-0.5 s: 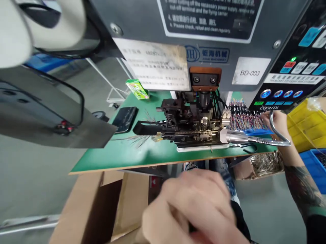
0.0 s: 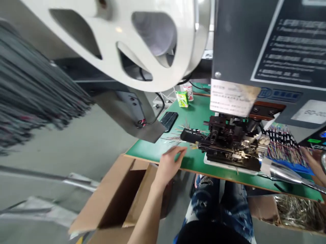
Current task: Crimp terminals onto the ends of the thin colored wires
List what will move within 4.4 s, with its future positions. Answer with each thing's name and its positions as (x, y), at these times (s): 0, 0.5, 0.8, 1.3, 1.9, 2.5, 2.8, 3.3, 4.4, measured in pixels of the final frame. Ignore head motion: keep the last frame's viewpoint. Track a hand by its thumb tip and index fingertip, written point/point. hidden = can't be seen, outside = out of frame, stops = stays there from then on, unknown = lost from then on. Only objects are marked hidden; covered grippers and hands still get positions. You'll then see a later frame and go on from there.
short black cable with thin colored wires: (174, 139) (179, 143) (175, 143) (206, 179) (245, 183) (240, 183) (241, 182) stops
left hand: (185, 151)/(189, 151) (181, 142)/(186, 143) (175, 147)/(178, 148) (201, 184)/(203, 189) (243, 177)/(243, 171) (242, 176)/(239, 180) (239, 174)/(237, 179) (243, 179)/(236, 185) (243, 177)/(239, 181)

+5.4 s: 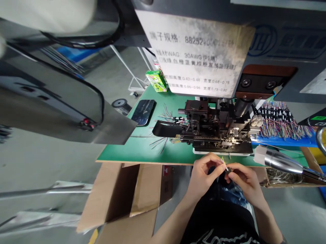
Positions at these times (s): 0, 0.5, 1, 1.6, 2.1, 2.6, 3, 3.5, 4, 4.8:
short black cable with thin colored wires: (228, 172) (224, 176) (227, 169) (227, 168) (229, 168) (227, 166) (227, 163) (227, 158) stops
left hand: (227, 164)/(222, 168) (221, 175)/(220, 181) (226, 163)/(223, 168) (228, 163)/(224, 169) (233, 177)/(229, 177) (231, 174)/(229, 175) (231, 168)/(230, 168) (233, 164)/(230, 165) (230, 167)/(227, 169) (229, 167)/(227, 165)
right hand: (228, 172)/(222, 170) (225, 178)/(218, 175) (225, 171)/(225, 166) (227, 170)/(225, 166) (227, 166)/(228, 166) (229, 158)/(227, 154) (227, 154)/(224, 153) (227, 149)/(224, 149) (227, 152)/(224, 152) (226, 149)/(223, 147)

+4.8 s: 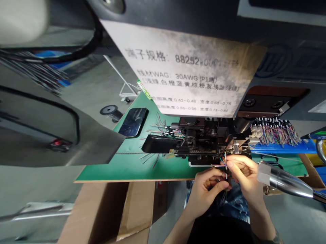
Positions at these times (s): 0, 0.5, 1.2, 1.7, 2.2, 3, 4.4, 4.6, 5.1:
short black cable with thin colored wires: (226, 174) (224, 180) (225, 174) (223, 183) (225, 172) (223, 180) (223, 175) stops
left hand: (230, 184)/(227, 180) (228, 194)/(224, 191) (231, 185)/(225, 182) (227, 197)/(220, 196) (229, 180)/(225, 181) (226, 191)/(221, 191) (222, 183)/(224, 184) (222, 180)/(224, 180) (222, 181)/(224, 180)
right hand: (226, 162)/(222, 161) (226, 167)/(224, 170) (225, 162)/(223, 159) (225, 170)/(224, 173) (226, 162)/(223, 159) (226, 168)/(226, 171) (226, 165)/(224, 167) (226, 163)/(224, 161) (226, 163)/(223, 162)

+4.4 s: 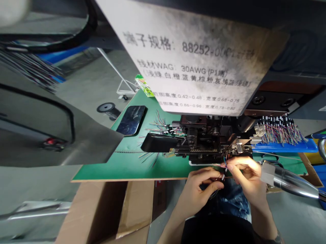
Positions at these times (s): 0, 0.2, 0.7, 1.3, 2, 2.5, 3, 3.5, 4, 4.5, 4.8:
short black cable with thin colored wires: (224, 174) (225, 171) (224, 172) (225, 172) (224, 170) (225, 174) (225, 170) (223, 182) (225, 170) (225, 169) (223, 179)
left hand: (223, 183)/(225, 183) (223, 179)/(225, 179) (223, 180)/(225, 179) (223, 180)/(226, 180) (222, 178)/(225, 177) (223, 180)/(225, 181) (222, 174)/(226, 174) (222, 187)/(222, 190) (221, 173)/(227, 173) (221, 174)/(227, 173) (222, 184)/(222, 187)
right hand: (227, 165)/(225, 166) (227, 162)/(225, 160) (227, 162)/(224, 161) (228, 163)/(225, 163) (228, 161)/(224, 159) (228, 165)/(225, 167) (227, 160)/(225, 158) (225, 173)/(225, 177) (228, 161)/(225, 159) (228, 160)/(224, 157) (227, 169)/(224, 172)

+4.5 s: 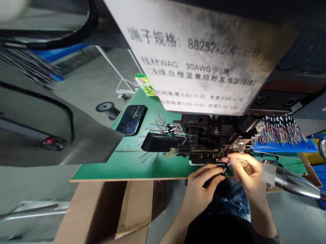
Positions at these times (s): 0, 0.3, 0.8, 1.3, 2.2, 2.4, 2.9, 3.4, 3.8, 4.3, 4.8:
short black cable with thin colored wires: (225, 169) (223, 178) (225, 169) (225, 169) (267, 199) (300, 191) hidden hidden hidden hidden hidden
short black cable with thin colored wires: (149, 156) (149, 156) (149, 156) (149, 156) (149, 156) (149, 156) (149, 156) (150, 150) (158, 150) (161, 157) (164, 194)
left hand: (221, 174)/(227, 173) (222, 184)/(223, 187) (221, 174)/(228, 173) (221, 174)/(227, 172) (264, 213)/(262, 203) (246, 204)/(245, 201) (188, 176)/(189, 172) (155, 146)/(155, 147) (159, 146)/(163, 145) (154, 157)/(157, 162) (154, 194)/(154, 194)
right hand: (228, 160)/(224, 157) (227, 169)/(224, 172) (228, 160)/(225, 158) (228, 159)/(224, 157) (273, 212)/(271, 207) (304, 189)/(301, 180) unknown

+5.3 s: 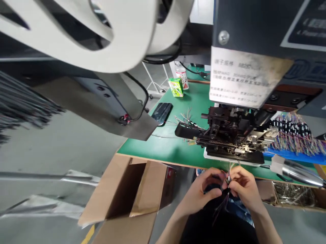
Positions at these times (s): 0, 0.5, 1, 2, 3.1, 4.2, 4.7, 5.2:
short black cable with thin colored wires: (228, 184) (244, 182) (241, 175) (241, 179) (238, 181) (238, 178) (236, 175) (236, 175)
left hand: (224, 193)/(225, 179) (243, 170)/(240, 175) (238, 171)/(237, 176) (242, 177)/(237, 179) (237, 172)/(235, 176) (240, 173)/(235, 176) (238, 167)/(231, 172) (238, 169)/(233, 173)
right hand: (226, 183)/(225, 180) (240, 185)/(232, 179) (234, 178)/(233, 170) (237, 182)/(234, 185) (235, 183)/(229, 186) (237, 179)/(233, 180) (234, 178)/(230, 178) (235, 177)/(230, 177)

